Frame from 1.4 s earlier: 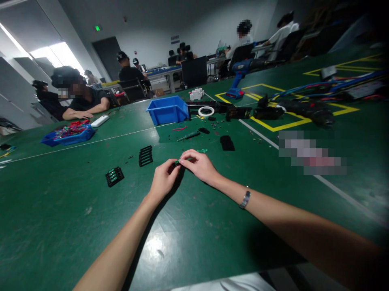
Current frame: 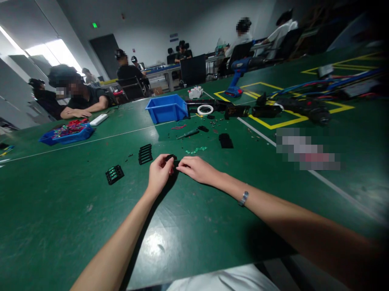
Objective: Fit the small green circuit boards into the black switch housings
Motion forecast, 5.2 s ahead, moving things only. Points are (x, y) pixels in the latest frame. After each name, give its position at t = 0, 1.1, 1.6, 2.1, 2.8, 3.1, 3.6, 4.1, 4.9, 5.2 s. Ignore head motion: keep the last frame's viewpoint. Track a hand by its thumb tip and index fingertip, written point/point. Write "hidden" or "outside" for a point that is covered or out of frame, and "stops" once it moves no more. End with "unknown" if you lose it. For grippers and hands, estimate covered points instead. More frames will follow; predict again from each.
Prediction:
right hand: (178, 169)/(181, 172) (183, 155)/(184, 156) (185, 156)/(183, 154) (185, 159)/(183, 154) (185, 160)/(181, 153) (184, 159)/(181, 153) (184, 158)/(182, 153) stops

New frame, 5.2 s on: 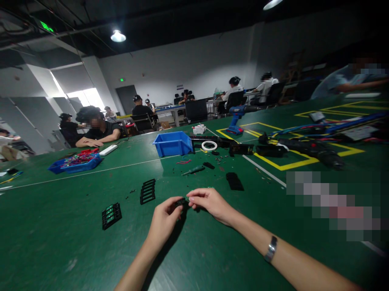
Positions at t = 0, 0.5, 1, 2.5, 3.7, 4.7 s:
black switch housing: (182, 203) (184, 204) (183, 206) (182, 213) stops
small green circuit board: (187, 200) (185, 202) (185, 204) (182, 207) stops
right hand: (189, 199)/(187, 197) (188, 202)/(186, 197) (186, 204)/(185, 198) (185, 208)/(184, 209) stops

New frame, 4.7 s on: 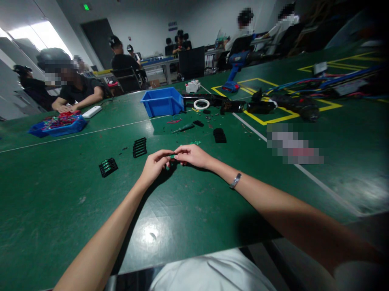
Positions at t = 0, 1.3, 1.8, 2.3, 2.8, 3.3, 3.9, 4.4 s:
black switch housing: (172, 159) (173, 158) (173, 157) (170, 154) stops
small green circuit board: (172, 157) hidden hidden hidden hidden hidden (178, 148) (178, 145)
right hand: (174, 157)/(173, 158) (175, 157)/(175, 157) (175, 156)/(176, 155) (174, 154)/(177, 154) (173, 155)/(176, 153) (174, 154)/(176, 152) (177, 150)/(179, 151) (179, 145)/(178, 146)

